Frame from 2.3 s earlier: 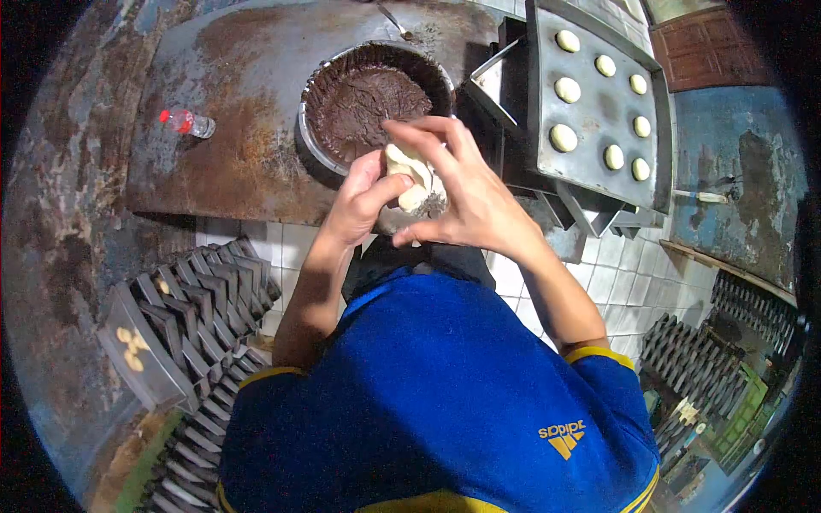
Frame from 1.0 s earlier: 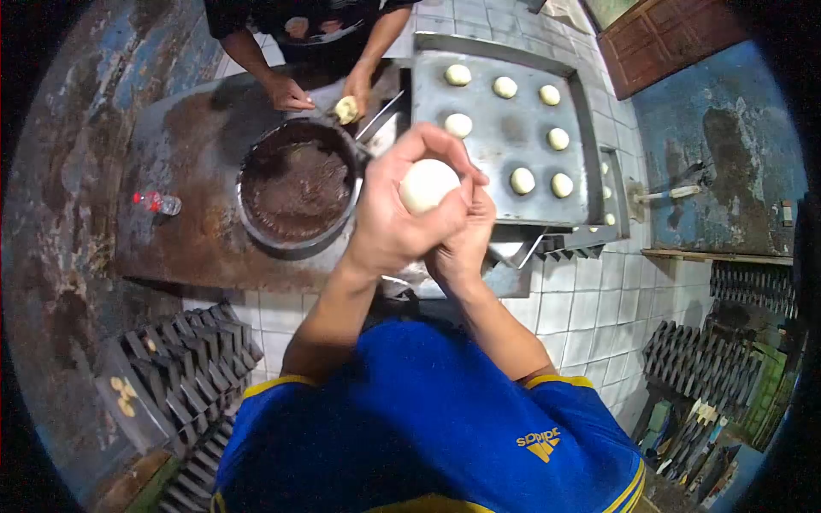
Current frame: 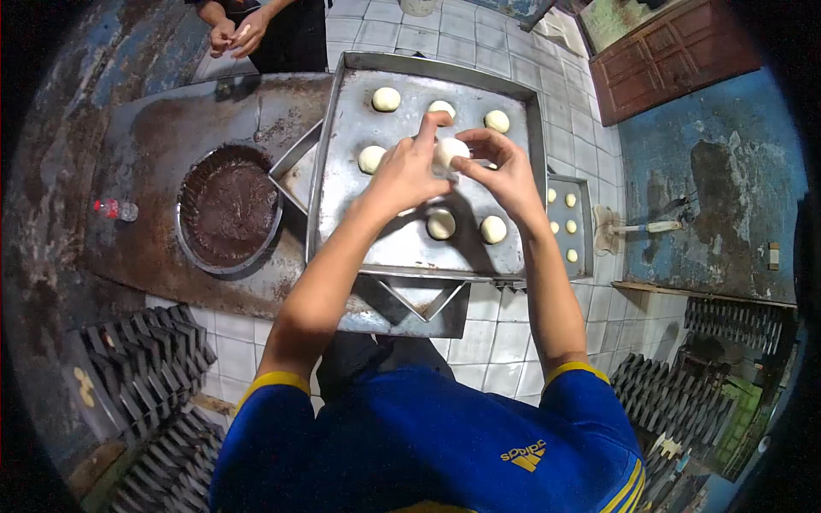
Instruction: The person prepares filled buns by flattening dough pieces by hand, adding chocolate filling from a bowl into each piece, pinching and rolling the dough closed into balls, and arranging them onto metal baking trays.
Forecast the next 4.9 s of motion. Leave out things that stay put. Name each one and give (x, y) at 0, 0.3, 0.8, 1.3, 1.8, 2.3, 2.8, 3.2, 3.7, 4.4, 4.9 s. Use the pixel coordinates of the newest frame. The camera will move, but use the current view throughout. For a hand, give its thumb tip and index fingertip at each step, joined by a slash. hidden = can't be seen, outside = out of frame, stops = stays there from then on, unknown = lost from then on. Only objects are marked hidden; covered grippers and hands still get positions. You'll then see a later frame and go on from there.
metal baking tray with rows of buns: (434, 167) (434, 167) (431, 172) (566, 226) (605, 251) (569, 225) (559, 236) stops
pale dough ball: (449, 155) (483, 171) (536, 197) (580, 224) (603, 251) (565, 225) stops
pale dough ball: hidden hidden hidden (401, 210) (401, 210) (401, 210) (401, 210) (398, 206) (361, 269) (300, 402) (236, 337)
left hand: (451, 179)/(443, 124) (339, 175)/(303, 129) (328, 193)/(331, 177) (480, 248)/(466, 201) (574, 274)/(564, 241) (469, 309)/(456, 287) (409, 272)/(405, 256) (319, 259)/(322, 245) (334, 264)/(366, 268) (233, 424)/(280, 418) (258, 338)/(251, 303)
right hand: (457, 165)/(459, 140) (422, 171)/(437, 134) (432, 148)/(447, 128) (563, 336)/(543, 315) (586, 298)/(586, 296) (542, 263)/(532, 263) (462, 254)/(459, 221) (402, 215)/(408, 212) (362, 303)/(371, 278) (300, 421)/(302, 410) (189, 375)/(194, 354)

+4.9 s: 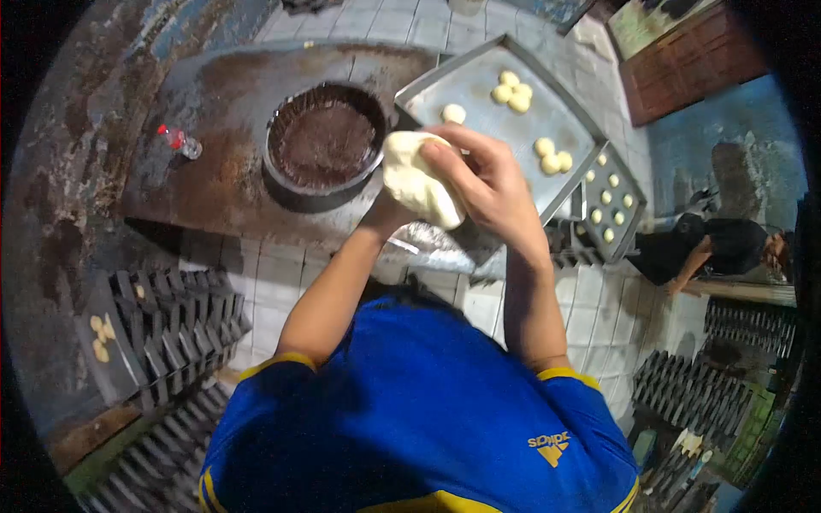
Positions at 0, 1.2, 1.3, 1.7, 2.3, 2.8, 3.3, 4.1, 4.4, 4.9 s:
pale dough ball: (421, 177) (210, 182) (208, 181) (220, 177) (217, 174) (215, 176) (222, 168) (275, 153) (317, 182) (337, 183)
small metal spoon: hidden (370, 241) (368, 244) (341, 217) (305, 180) (300, 179) (293, 173) (376, 208) (388, 219) (407, 237)
left hand: (455, 173)/(446, 145) (219, 187)/(212, 175) (216, 181)/(209, 170) (220, 178)/(218, 169) (228, 171)/(223, 161) (227, 171)/(219, 164) (233, 164)/(226, 157) (289, 146)/(285, 146) (338, 188)/(330, 177) (341, 209)/(347, 174)
right hand: (429, 150)/(418, 148) (385, 247)/(394, 240) (375, 250)/(380, 245) (306, 159)/(307, 149) (304, 176)/(304, 170) (298, 169)/(297, 167) (288, 165)/(287, 167) (377, 218)/(378, 211) (345, 205)/(352, 157) (342, 184)/(338, 162)

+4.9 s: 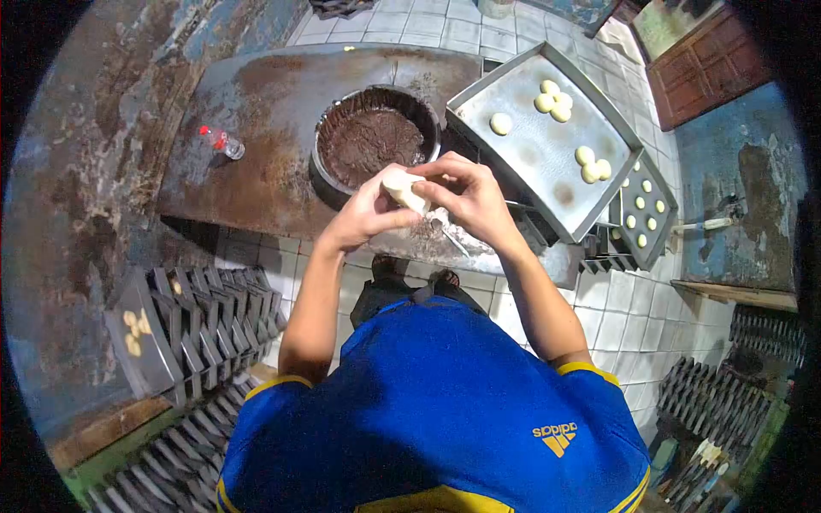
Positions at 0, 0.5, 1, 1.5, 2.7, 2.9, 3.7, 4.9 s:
pale dough ball: (407, 190) (361, 159) (359, 155) (448, 117) hidden hidden (528, 150) (528, 150)
pale dough ball: (603, 169) (603, 169) (603, 169) (603, 169) (603, 169) (603, 169) (627, 167) (411, 171)
left hand: (420, 216)/(421, 182) (320, 153)/(343, 138) (337, 134)/(352, 131) (484, 96)/(484, 78) (507, 147)/(487, 99) (524, 149)/(505, 108) (607, 171)/(599, 172) (420, 174)/(423, 152)
right hand: (420, 192)/(414, 171) (343, 173)/(336, 137) (323, 162)/(328, 119) (450, 109)/(468, 88) (527, 155)/(524, 130) (516, 153)/(520, 126) (641, 170)/(633, 162) (425, 134)/(425, 131)

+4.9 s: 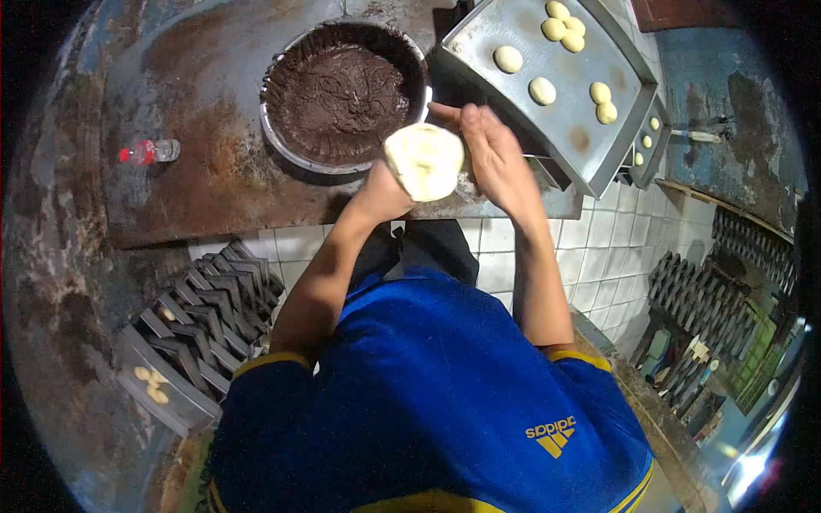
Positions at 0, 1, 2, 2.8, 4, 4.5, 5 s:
pale dough ball: (425, 162) (238, 216) (301, 164) (367, 191) (426, 119) (621, 148) (624, 146)
small metal spoon: hidden (334, 144) (418, 175) (425, 193) stops
left hand: (449, 181)/(448, 148) (258, 214)/(235, 204) (323, 167)/(313, 159) (373, 232)/(381, 193) (464, 122)/(433, 83) (697, 174)/(701, 98) (637, 154)/(632, 119)
right hand: (450, 124)/(443, 110) (342, 149)/(330, 138) (424, 196)/(421, 187) (382, 207)/(376, 173) (463, 149)/(437, 118) (652, 184)/(652, 128) (646, 156)/(649, 133)

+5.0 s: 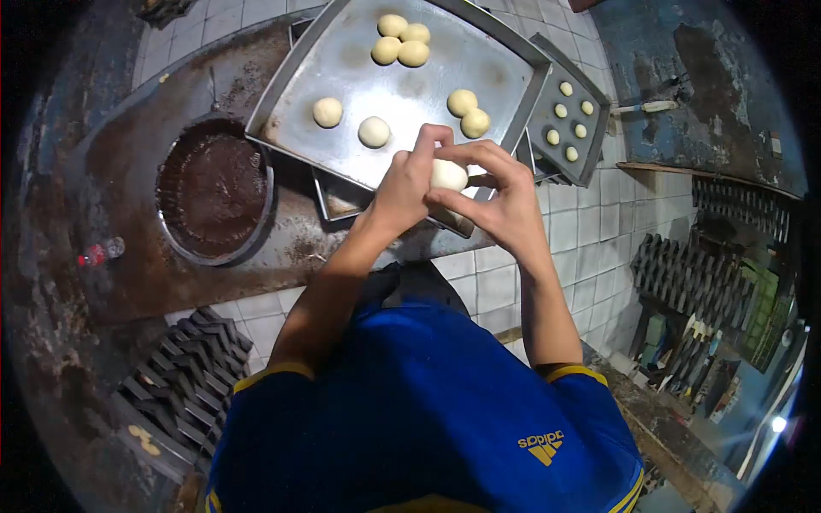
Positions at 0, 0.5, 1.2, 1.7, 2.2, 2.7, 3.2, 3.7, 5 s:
pale dough ball: (446, 177) (426, 169) (437, 165) stops
pale dough ball: (475, 123) (475, 123) (466, 135) (267, 171) (216, 259) (170, 291) (163, 301) (156, 297) (159, 273)
small metal spoon: (317, 258) (317, 258) (317, 258) (317, 258) (317, 258) (317, 258) (217, 223) (215, 224) (175, 260)
left hand: (464, 182)/(442, 138) (412, 169)/(394, 111) (452, 98)/(457, 97) (191, 158)/(244, 133) (213, 277)/(199, 242) (175, 305)/(168, 295) (166, 308)/(155, 301) (163, 303)/(150, 294) (160, 282)/(150, 271)
right hand: (438, 195)/(446, 155) (411, 182)/(429, 136) (476, 143)/(469, 130) (235, 146)/(246, 148) (175, 242)/(192, 235) (270, 275)/(269, 263) (200, 242)/(197, 224) (195, 235)/(197, 228) (185, 302)/(146, 293)

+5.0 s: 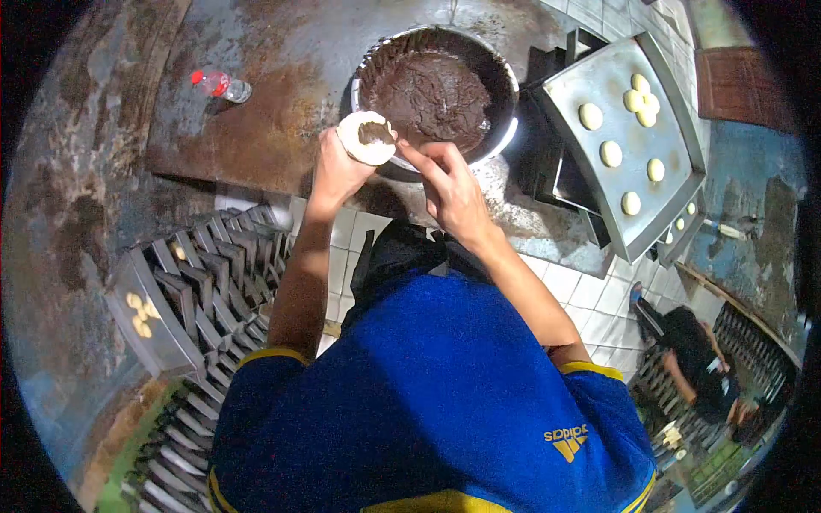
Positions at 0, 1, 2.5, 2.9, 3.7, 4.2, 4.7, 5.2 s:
pale dough ball: (367, 137) (448, 163) (621, 158) (705, 201) (717, 210) (707, 181) (680, 158) (688, 163)
small metal spoon: (389, 136) (487, 226) stops
left hand: (387, 147)/(378, 127) (465, 202)/(471, 156) (634, 157)/(616, 125) (723, 231)/(729, 192) (715, 218)/(722, 189) (695, 203)/(716, 156) (623, 189)/(617, 140) (622, 186)/(617, 147)
right hand: (429, 187)/(405, 146) (458, 182)/(462, 144) (629, 170)/(611, 147) (692, 196)/(692, 172) (708, 242)/(705, 231) (705, 186)/(707, 173) (685, 147)/(687, 138) (660, 179)/(663, 176)

